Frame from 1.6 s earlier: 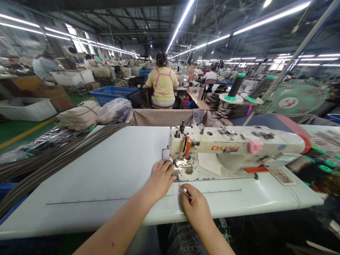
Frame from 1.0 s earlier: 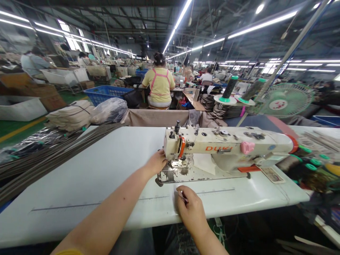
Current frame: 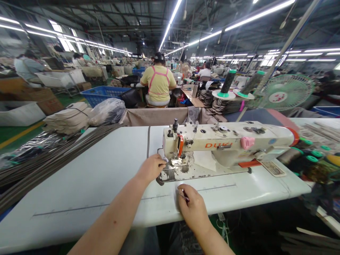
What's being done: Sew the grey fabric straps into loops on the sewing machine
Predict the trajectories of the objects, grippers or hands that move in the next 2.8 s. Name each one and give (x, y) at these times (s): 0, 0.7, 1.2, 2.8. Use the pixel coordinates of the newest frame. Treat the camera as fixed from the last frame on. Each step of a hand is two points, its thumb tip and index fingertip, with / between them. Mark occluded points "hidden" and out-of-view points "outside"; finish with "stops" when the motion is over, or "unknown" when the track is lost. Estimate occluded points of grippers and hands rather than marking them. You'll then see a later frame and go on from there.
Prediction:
grey fabric strap: (149, 145) (151, 154) (146, 162) (174, 197)
small metal thread snips: (185, 195) (186, 196) (193, 198) hidden
left hand: (164, 165)/(167, 165) (173, 175)/(172, 170) (173, 188)/(174, 170) (177, 192)/(173, 181)

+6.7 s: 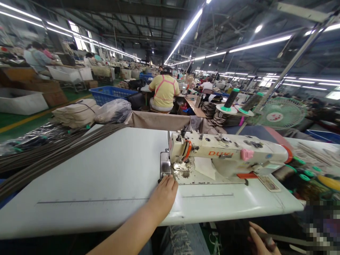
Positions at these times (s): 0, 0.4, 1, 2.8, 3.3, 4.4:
grey fabric strap: (169, 140) (169, 139) hidden hidden (153, 140) (126, 159)
grey fabric strap: hidden (275, 223) (243, 211) (174, 179) (175, 178) (171, 169)
small metal thread snips: hidden (262, 237) (240, 231) (180, 192) (183, 194) (151, 176)
left hand: (171, 188)/(176, 182) (167, 186)/(176, 180) (165, 179)/(175, 176) (171, 153)/(172, 151) (160, 150)/(157, 153) (133, 181)/(131, 181)

